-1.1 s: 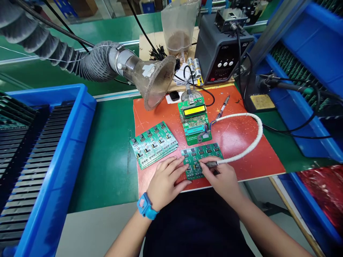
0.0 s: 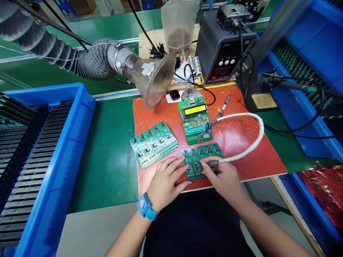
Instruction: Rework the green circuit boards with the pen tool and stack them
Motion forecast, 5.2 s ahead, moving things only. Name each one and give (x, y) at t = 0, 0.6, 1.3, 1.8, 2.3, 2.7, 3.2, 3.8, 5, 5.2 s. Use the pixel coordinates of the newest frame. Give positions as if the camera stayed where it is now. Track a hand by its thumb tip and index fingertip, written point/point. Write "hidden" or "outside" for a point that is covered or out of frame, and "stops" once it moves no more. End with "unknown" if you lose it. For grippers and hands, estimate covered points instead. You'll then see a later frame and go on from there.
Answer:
pen probe tool with white cable: (213, 163) (213, 163) (213, 164) (213, 163) (213, 164) (214, 164) (209, 166) (205, 167) stops
right hand: (203, 162)/(202, 163) (204, 163)/(202, 163) (203, 163)/(202, 163) (204, 163)/(201, 163) (204, 163)/(202, 164) (203, 163)/(201, 163) (199, 166)/(197, 164) (197, 167)/(195, 165) stops

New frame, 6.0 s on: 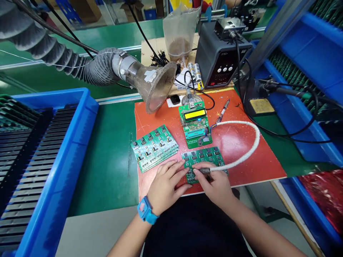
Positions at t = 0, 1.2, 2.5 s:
pen probe tool with white cable: (205, 171) (205, 171) (263, 172)
single green circuit board: (203, 165) (203, 165) (175, 151)
left hand: (189, 185)/(190, 169) (189, 185)/(190, 169) (175, 158)/(169, 150)

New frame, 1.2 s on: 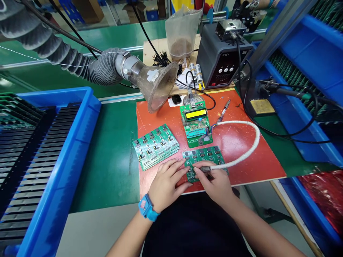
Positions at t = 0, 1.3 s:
pen probe tool with white cable: (205, 169) (263, 171)
single green circuit board: (204, 164) (176, 149)
left hand: (190, 184)/(190, 167) (176, 156)/(170, 149)

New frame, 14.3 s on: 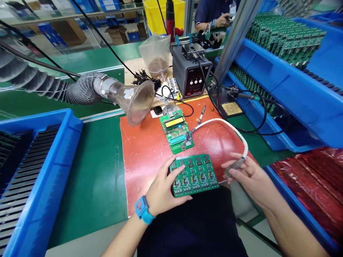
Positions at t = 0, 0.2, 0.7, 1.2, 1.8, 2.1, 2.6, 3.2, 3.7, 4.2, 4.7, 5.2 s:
pen probe tool with white cable: (235, 166) (231, 170) (228, 171) (226, 172) (226, 171) (227, 171) (228, 172) (228, 172) (228, 172) (228, 173) (226, 172) (220, 174)
right hand: (230, 168)/(231, 157) (223, 172)/(228, 167) (221, 173)/(227, 170) (218, 174)/(220, 169) (220, 173)/(222, 171) (220, 173)/(222, 171) (220, 173)/(223, 171) (219, 174)/(223, 172) (219, 173)/(223, 171) (219, 172)/(222, 171) (218, 173)/(221, 170) (211, 176)/(213, 171)

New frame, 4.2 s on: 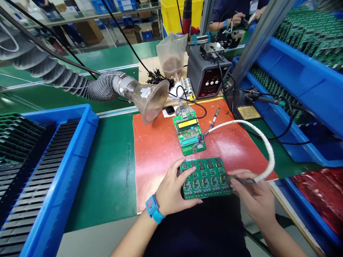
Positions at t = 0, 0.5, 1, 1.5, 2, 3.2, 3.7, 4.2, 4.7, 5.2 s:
pen probe tool with white cable: (243, 181) (242, 180) (234, 181) (233, 182) (233, 179) stops
left hand: (200, 201)/(195, 168) (200, 200)/(195, 167) (200, 200)/(195, 168) (201, 201)/(195, 167) (200, 200)/(195, 167) (201, 204)/(196, 168) (200, 202)/(194, 181) (200, 201)/(193, 182) (200, 202)/(187, 185) (200, 201)/(185, 185)
right hand: (233, 179)/(237, 178) (232, 179)/(236, 177) (224, 182)/(226, 177) (222, 181)/(225, 179) (222, 179)/(225, 177) stops

